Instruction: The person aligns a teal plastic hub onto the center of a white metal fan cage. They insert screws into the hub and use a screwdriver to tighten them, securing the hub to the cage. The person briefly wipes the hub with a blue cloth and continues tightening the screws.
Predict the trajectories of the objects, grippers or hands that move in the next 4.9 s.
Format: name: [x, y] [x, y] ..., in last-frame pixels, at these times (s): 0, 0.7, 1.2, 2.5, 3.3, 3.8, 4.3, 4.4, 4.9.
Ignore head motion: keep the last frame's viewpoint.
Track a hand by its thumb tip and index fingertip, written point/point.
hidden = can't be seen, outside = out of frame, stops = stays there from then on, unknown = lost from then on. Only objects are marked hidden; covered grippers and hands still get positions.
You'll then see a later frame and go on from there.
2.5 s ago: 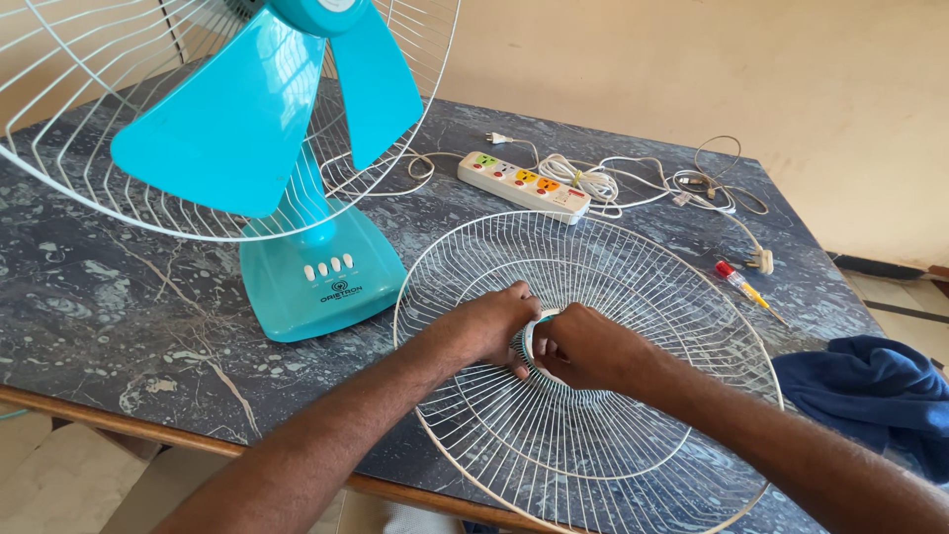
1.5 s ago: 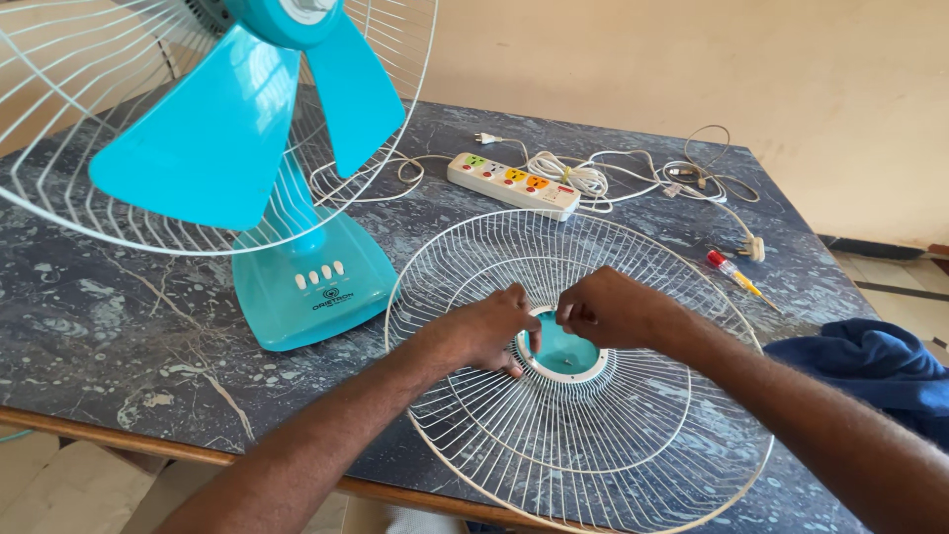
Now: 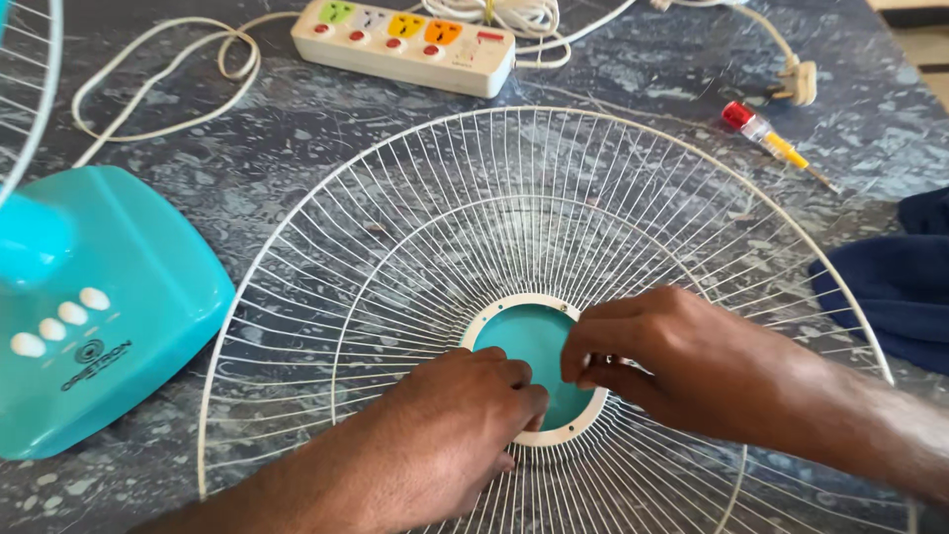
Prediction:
white wire fan cage with teal hub: [534, 368] [537, 356] [544, 353] stops
small metal screw: [611, 359] hidden hidden [588, 374] hidden hidden hidden hidden hidden
left hand: [508, 473]/[510, 429] [529, 425]/[527, 383] [530, 414]/[529, 383] [559, 452]/[527, 396] [545, 451]/[525, 399] [555, 450]/[524, 381] [552, 450]/[524, 378] [556, 445]/[524, 384] [560, 446]/[533, 378]
right hand: [583, 386]/[573, 378] [610, 412]/[597, 396] [598, 393]/[576, 393] [601, 398]/[588, 385] [588, 422]/[574, 411] [586, 422]/[573, 409] [584, 424]/[575, 402] [594, 422]/[576, 402] [600, 421]/[573, 404]

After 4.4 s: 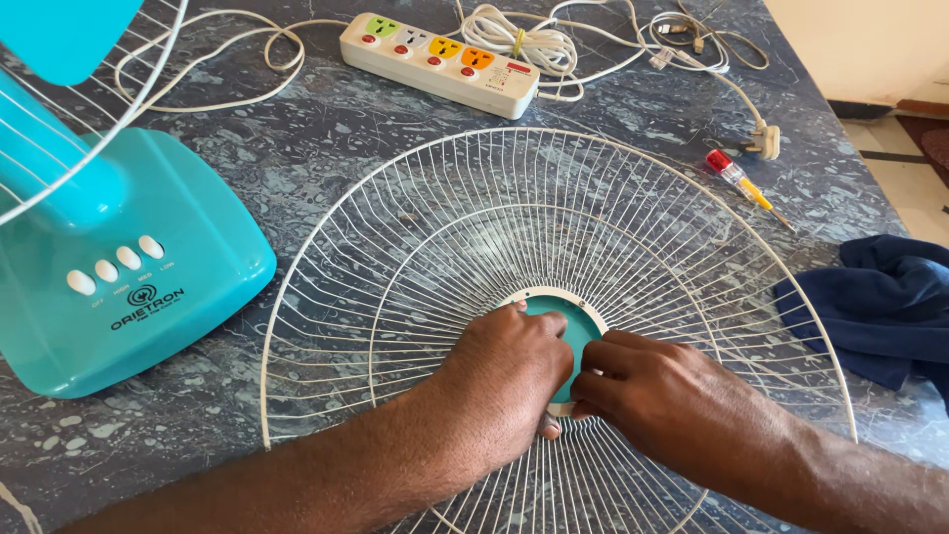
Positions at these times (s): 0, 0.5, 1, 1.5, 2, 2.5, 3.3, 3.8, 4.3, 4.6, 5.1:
left hand: [557, 441]/[528, 381] [562, 442]/[536, 376] [555, 432]/[530, 382] [553, 443]/[525, 385] [562, 436]/[535, 384] [560, 433]/[532, 380] [546, 448]/[516, 369] [470, 390]/[490, 289] [464, 376]/[476, 297] [466, 371]/[477, 297] [463, 376]/[498, 291]
right hand: [595, 419]/[578, 400] [601, 419]/[575, 402] [594, 421]/[575, 394] [578, 420]/[572, 405] [605, 420]/[572, 389] [594, 423]/[575, 400] [587, 317]/[578, 302] [563, 325]/[558, 287] [505, 353]/[500, 338] [490, 352]/[500, 345] [622, 186]/[614, 177]

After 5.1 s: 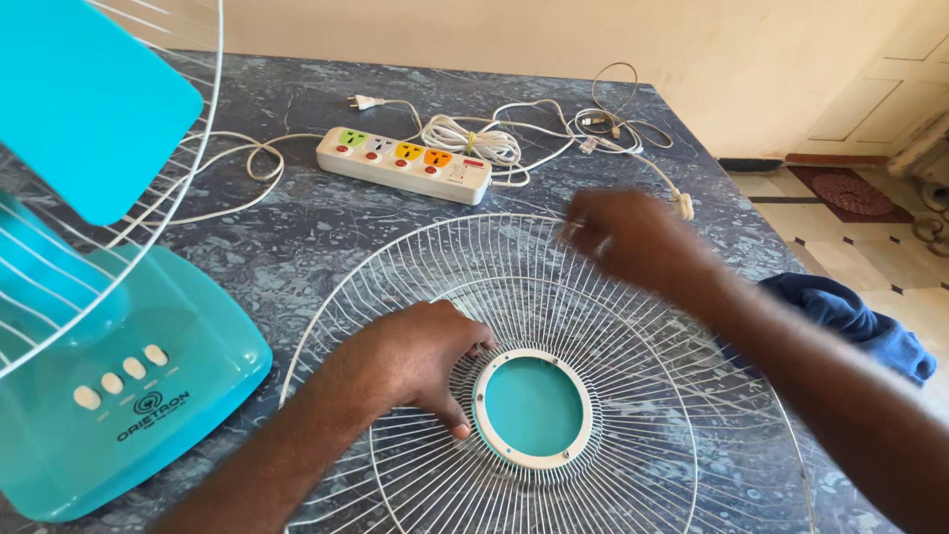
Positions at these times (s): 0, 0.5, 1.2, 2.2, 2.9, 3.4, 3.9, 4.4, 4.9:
red and yellow screwdriver: [682, 251] [682, 251] [595, 279] [589, 308] [590, 308] [590, 319] [590, 324] [582, 338] [587, 321]
left hand: [458, 442]/[483, 354] [478, 431]/[482, 348] [567, 320]/[562, 297] [548, 360]/[552, 350] [551, 361]/[561, 349] [553, 361]/[559, 351] [552, 358]/[557, 345] [552, 360]/[567, 346] [546, 356]/[551, 352]
right hand: [583, 246]/[575, 238] [673, 237]/[672, 225] [580, 277]/[578, 246] [573, 324]/[589, 286] [558, 315]/[572, 290] [576, 321]/[573, 305] [584, 334]/[579, 305] [579, 326]/[601, 316] [564, 334]/[571, 309]

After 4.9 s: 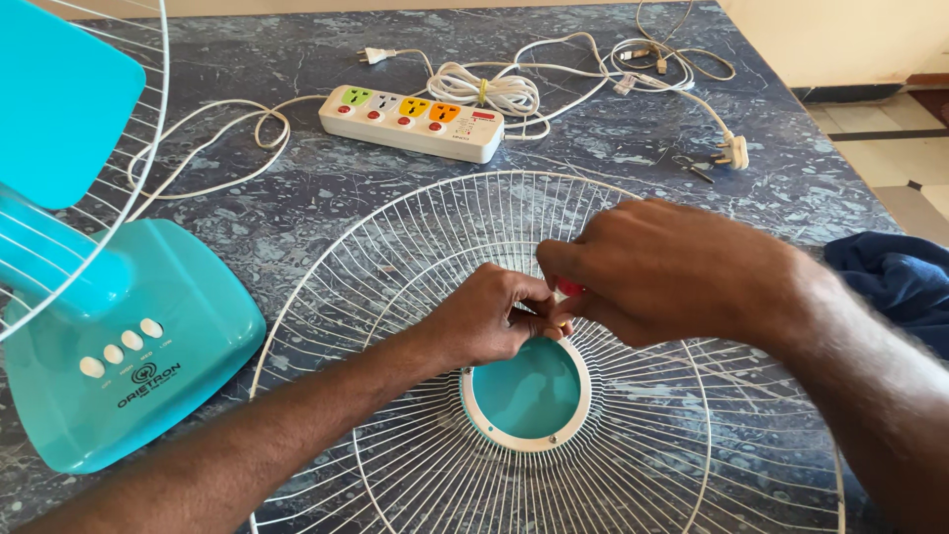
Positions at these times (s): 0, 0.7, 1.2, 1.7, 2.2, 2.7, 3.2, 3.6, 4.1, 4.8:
red and yellow screwdriver: [568, 298] [570, 297] [500, 325] [504, 332] [495, 334] [503, 342] hidden hidden hidden [449, 286]
left hand: [552, 330]/[559, 325] [558, 343]/[573, 328] [482, 373]/[488, 361] [472, 379]/[485, 365] [470, 377]/[483, 365] [474, 382]/[482, 370] [467, 369]/[463, 363] [455, 373]/[456, 361] [452, 345]/[456, 334] [473, 338]/[482, 317]
right hand: [560, 309]/[570, 280] [556, 308]/[572, 279] [503, 342]/[482, 301] [507, 357]/[490, 313] [502, 367]/[484, 311] [475, 365]/[495, 328] [485, 359]/[466, 322] [448, 346]/[438, 300] [431, 337]/[440, 286] [466, 326]/[465, 270]

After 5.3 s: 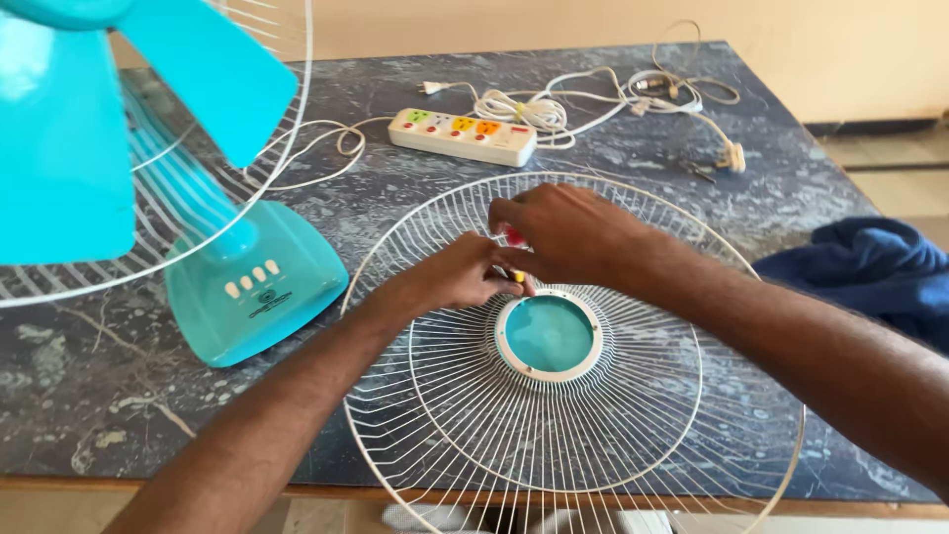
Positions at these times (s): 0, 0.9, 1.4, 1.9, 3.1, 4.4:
red and yellow screwdriver: [515, 257] [531, 273] [518, 273] [522, 270] [515, 253] [529, 256]
white wire fan cage with teal hub: [549, 334] [528, 355] stops
right hand: [494, 259]/[503, 238] [523, 269]/[551, 242] [514, 270]/[514, 241] [508, 257]/[541, 233] [486, 256]/[506, 231] [520, 255]/[513, 243]

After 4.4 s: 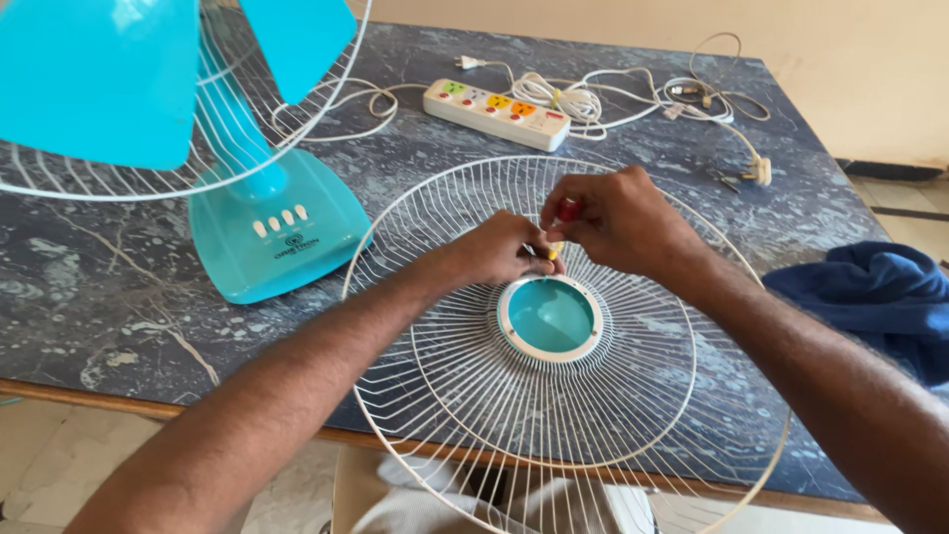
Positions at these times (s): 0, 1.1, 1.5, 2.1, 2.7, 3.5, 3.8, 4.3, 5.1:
red and yellow screwdriver: [560, 233] [549, 232] [551, 231] [553, 232] [550, 236] [560, 230] [583, 243] [614, 274] [615, 277]
left hand: [553, 273]/[560, 262] [551, 268]/[553, 259] [548, 274]/[549, 265] [548, 268]/[549, 265] [548, 272]/[551, 262] [550, 268]/[550, 267] [570, 293]/[572, 281] [601, 325]/[600, 315] [605, 323]/[600, 314]
right hand: [556, 228]/[551, 216] [540, 226]/[554, 206] [540, 224]/[539, 203] [561, 224]/[559, 205] [557, 231]/[536, 206] [567, 222]/[564, 198] [588, 237]/[579, 210] [623, 266]/[613, 234] [610, 282]/[633, 253]

